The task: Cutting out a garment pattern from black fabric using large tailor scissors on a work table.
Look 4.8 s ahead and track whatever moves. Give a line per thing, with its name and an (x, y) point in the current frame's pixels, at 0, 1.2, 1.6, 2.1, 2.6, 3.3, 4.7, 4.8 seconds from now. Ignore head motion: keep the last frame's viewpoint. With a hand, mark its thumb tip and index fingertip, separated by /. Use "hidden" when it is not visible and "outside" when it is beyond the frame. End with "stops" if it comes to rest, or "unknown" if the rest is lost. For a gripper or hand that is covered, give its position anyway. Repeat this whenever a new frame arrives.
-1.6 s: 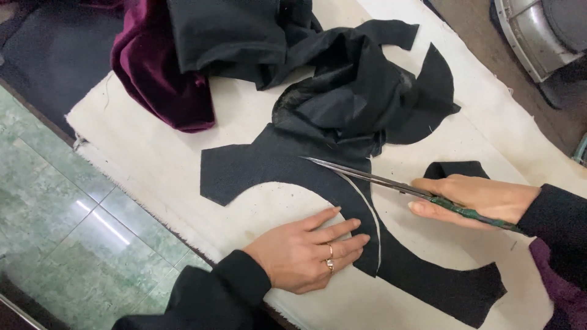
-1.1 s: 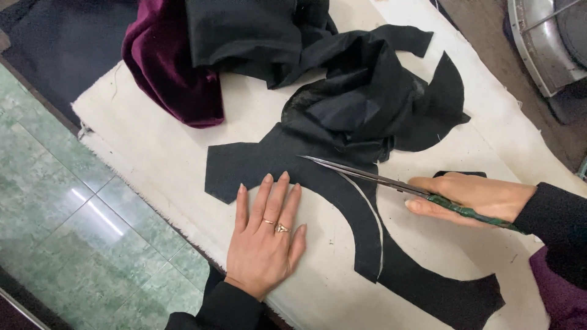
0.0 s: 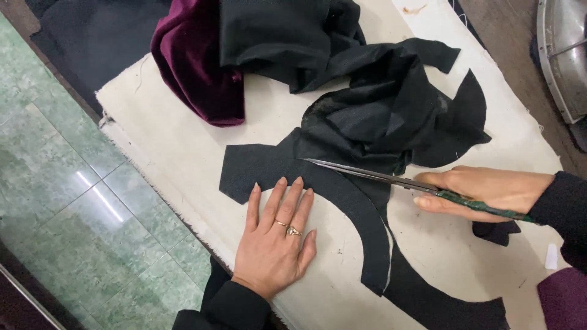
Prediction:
large tailor scissors with green handles: (417, 186) (427, 180) (501, 285) outside outside outside outside outside
curved black fabric offcut strip: (445, 310) (445, 310) (445, 310) (445, 310) (445, 310) (445, 310) outside outside
left hand: (317, 230)/(312, 192) (318, 231)/(314, 192) (320, 234)/(317, 197) (392, 211)/(396, 205) (388, 202)/(383, 194) (392, 203)/(385, 198) (507, 276)/(505, 272) (496, 277)/(501, 273)
right hand: (417, 203)/(442, 207) (426, 206)/(449, 196) (504, 312)/(515, 313) outside outside outside outside outside

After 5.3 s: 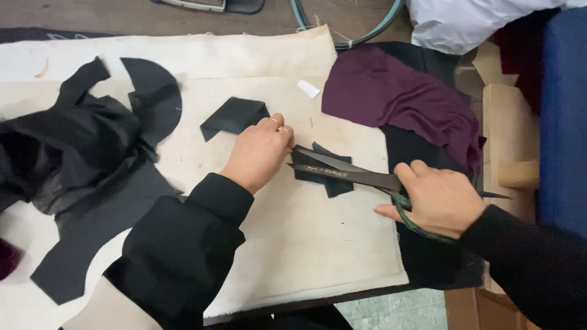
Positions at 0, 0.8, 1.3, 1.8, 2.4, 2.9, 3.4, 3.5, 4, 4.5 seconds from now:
large tailor scissors with green handles: (381, 182) (390, 190) (366, 211) (364, 215) (368, 217) (373, 219) (385, 210) (392, 206) (373, 195) (296, 186)
curved black fabric offcut strip: (328, 174) (328, 174) (328, 174) (328, 174) (328, 174) (328, 174) (328, 174) (330, 170) (242, 123) (198, 151)
left hand: (283, 148)/(282, 147) (279, 215)/(281, 212) (226, 237)/(228, 222) (226, 221)/(229, 222) (223, 225)/(226, 227) (272, 241)/(274, 234) (300, 202)/(299, 188) (313, 181)/(310, 162) (227, 128)/(212, 93) (153, 183)/(160, 172)
right hand: (378, 212)/(405, 182) (392, 219)/(418, 206) (368, 238)/(390, 221) (367, 240)/(387, 224) (369, 244)/(389, 227) (372, 244)/(393, 229) (387, 236)/(406, 226) (394, 232)/(410, 223) (380, 221)/(393, 217) (308, 209)/(319, 205)

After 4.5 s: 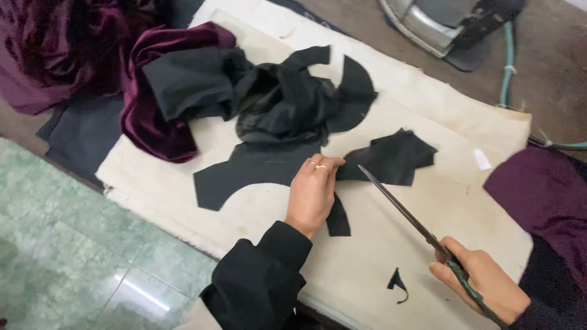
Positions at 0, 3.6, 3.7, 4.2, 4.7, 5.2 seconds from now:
large tailor scissors with green handles: (428, 237) (301, 271) (295, 261) (282, 241) (272, 235) (280, 238)
curved black fabric offcut strip: (385, 163) (268, 34) stops
left hand: (335, 166)/(342, 161) (174, 169)/(178, 173) (173, 195)/(178, 201) (184, 206)/(197, 215) (189, 203)/(200, 211) (193, 203)/(202, 209)
right hand: (431, 266)/(443, 268) (298, 283)/(305, 302) (295, 273)/(298, 292) (283, 251)/(296, 272) (270, 244)/(284, 261) (276, 249)/(290, 261)

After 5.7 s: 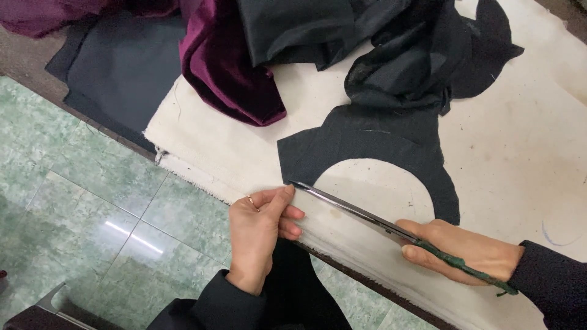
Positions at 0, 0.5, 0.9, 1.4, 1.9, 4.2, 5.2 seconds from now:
large tailor scissors with green handles: (399, 232) (397, 232) (397, 229) (407, 248) (333, 295) (222, 260) (213, 252)
left hand: (290, 186)/(295, 192) (290, 186)/(294, 192) (291, 186)/(295, 193) (258, 187)/(260, 187) (241, 179)/(256, 171) (245, 154)/(262, 154) (242, 153)/(259, 151)
right hand: (401, 251)/(395, 247) (397, 247)/(400, 255) (393, 245)/(403, 256) (411, 271)/(418, 279) (328, 318)/(321, 315) (196, 273)/(196, 264) (191, 252)/(171, 270)

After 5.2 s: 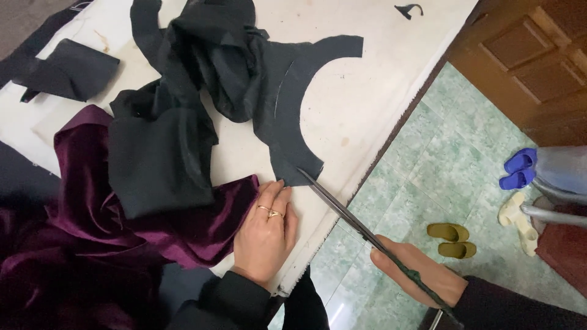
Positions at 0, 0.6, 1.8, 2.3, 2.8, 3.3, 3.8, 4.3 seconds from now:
large tailor scissors with green handles: (369, 237) (355, 231) (341, 237) (325, 231) (315, 225) (308, 218) (404, 209) (466, 125)
left hand: (289, 204)/(288, 190) (288, 205)/(288, 189) (284, 205)/(285, 189) (282, 204)/(283, 188) (282, 203)/(285, 187) (279, 206)/(283, 189) (320, 193)/(312, 190) (324, 171)/(319, 173)
right hand: (368, 254)/(381, 272) (358, 247)/(373, 267) (336, 245)/(351, 268) (316, 237)/(307, 253) (304, 233)/(304, 259) (307, 216)/(314, 258) (406, 214)/(407, 246) (472, 130)/(476, 158)

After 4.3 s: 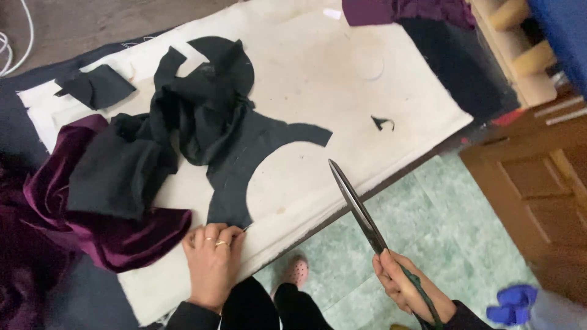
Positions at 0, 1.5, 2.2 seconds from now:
large tailor scissors with green handles: (378, 243) (437, 68) (415, 71)
small black fabric snippet with curled tail: (381, 122) (350, 83) (70, 91)
left hand: (243, 233)/(237, 234) (349, 77)/(350, 74) (62, 86)/(60, 85)
right hand: (379, 250)/(377, 277) (443, 87)/(450, 69) (432, 85)/(436, 68)

